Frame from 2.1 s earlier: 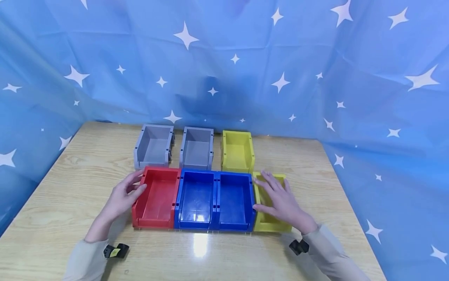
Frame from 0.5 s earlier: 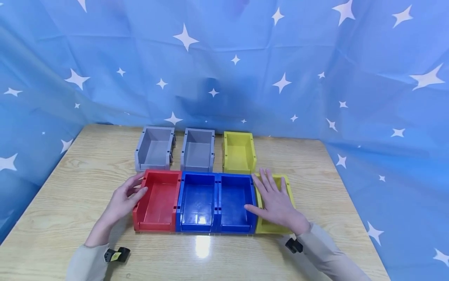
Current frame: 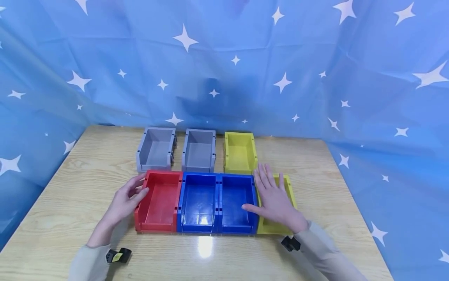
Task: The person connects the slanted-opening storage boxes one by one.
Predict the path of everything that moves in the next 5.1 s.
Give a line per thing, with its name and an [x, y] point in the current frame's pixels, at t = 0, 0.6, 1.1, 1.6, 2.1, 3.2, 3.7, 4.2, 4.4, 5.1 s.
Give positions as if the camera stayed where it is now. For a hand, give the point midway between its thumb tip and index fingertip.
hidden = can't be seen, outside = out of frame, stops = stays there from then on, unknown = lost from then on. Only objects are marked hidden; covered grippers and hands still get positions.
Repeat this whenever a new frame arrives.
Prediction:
red storage box: [160, 202] [160, 202] [160, 201] [152, 202] [137, 202] [115, 197] stops
blue storage box: [199, 203] [199, 203] [199, 203] [190, 203] [177, 202] [156, 197] stops
blue storage box: [238, 204] [238, 204] [238, 203] [229, 204] [216, 202] [195, 198] stops
yellow storage box: [276, 205] [277, 206] [276, 206] [268, 206] [253, 202] [232, 199] stops
yellow storage box: [241, 153] [241, 153] [241, 153] [241, 153] [241, 153] [241, 153] [246, 155] [271, 162] [278, 167] [278, 187]
left hand: [152, 182] [153, 183] [152, 182] [144, 182] [129, 182] [105, 180] stops
right hand: [254, 188] [243, 189] [247, 185] [271, 163] [267, 155] [261, 149] [265, 148] [292, 156] [300, 160] [303, 179]

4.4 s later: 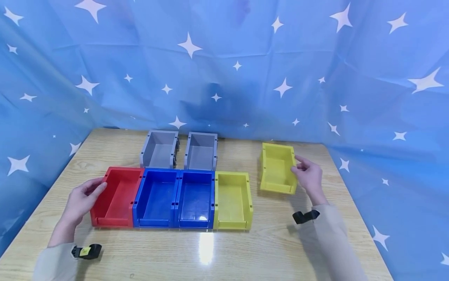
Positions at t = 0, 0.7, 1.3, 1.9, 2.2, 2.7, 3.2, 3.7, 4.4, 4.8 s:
yellow storage box: [279, 169] [279, 188] [274, 194] [274, 195] [273, 196] [272, 195] [270, 197] [269, 199] stops
right hand: [300, 163] [303, 181] [299, 186] [297, 185] [273, 184] [259, 184] [256, 187] [256, 189] [254, 192] [252, 178]

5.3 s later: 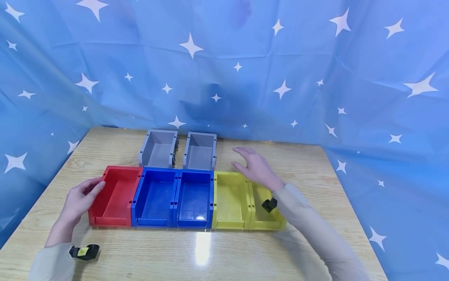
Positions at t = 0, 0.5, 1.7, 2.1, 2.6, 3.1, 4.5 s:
gray storage box: [201, 152] [201, 152] [199, 152] [200, 151] [211, 143] [236, 143] [301, 182]
right hand: [237, 155] [223, 141] [219, 142] [219, 142] [231, 132] [257, 131] [324, 168]

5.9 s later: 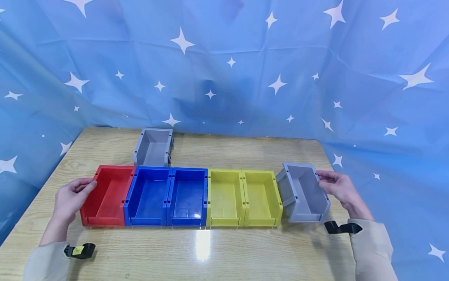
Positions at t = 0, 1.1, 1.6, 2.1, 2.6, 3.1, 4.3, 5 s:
right hand: [324, 178] [319, 173] [314, 186] [330, 181] [326, 179] [323, 180] [287, 180] [284, 183]

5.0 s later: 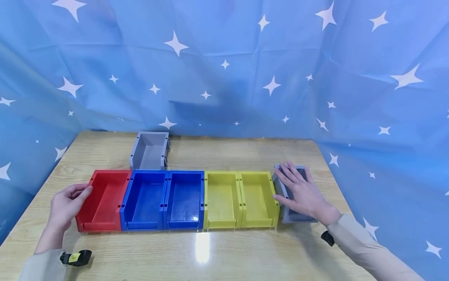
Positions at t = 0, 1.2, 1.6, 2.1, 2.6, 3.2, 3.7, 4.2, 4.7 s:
right hand: [280, 183] [274, 187] [277, 170] [262, 143] [235, 131] [212, 127] [190, 131] [171, 141] [169, 143]

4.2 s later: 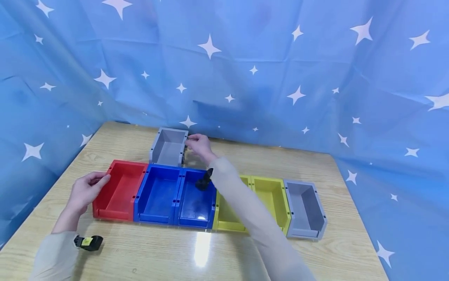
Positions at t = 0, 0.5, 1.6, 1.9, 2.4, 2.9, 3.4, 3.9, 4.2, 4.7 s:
red storage box: [121, 190] [121, 190] [121, 190] [119, 189] [111, 189] [103, 188] stops
blue storage box: [159, 194] [159, 194] [159, 194] [158, 193] [149, 193] [141, 193] stops
blue storage box: [197, 199] [197, 199] [197, 199] [195, 198] [187, 197] [180, 196] stops
yellow storage box: [232, 204] [232, 204] [232, 204] [231, 203] [224, 201] [218, 200] stops
yellow storage box: [269, 205] [269, 205] [269, 205] [267, 205] [262, 205] [255, 204] stops
gray storage box: [305, 208] [305, 208] [305, 208] [304, 209] [300, 207] [293, 207] stops
gray storage box: [169, 148] [169, 147] [183, 141] [191, 140] [211, 145] [235, 151] [267, 163] [299, 178] [313, 185] [328, 198]
left hand: [113, 175] [113, 175] [114, 174] [112, 173] [102, 175] [93, 175] stops
right hand: [192, 139] [188, 142] [204, 131] [212, 131] [232, 135] [258, 142] [291, 155] [325, 171] [338, 179] [355, 192]

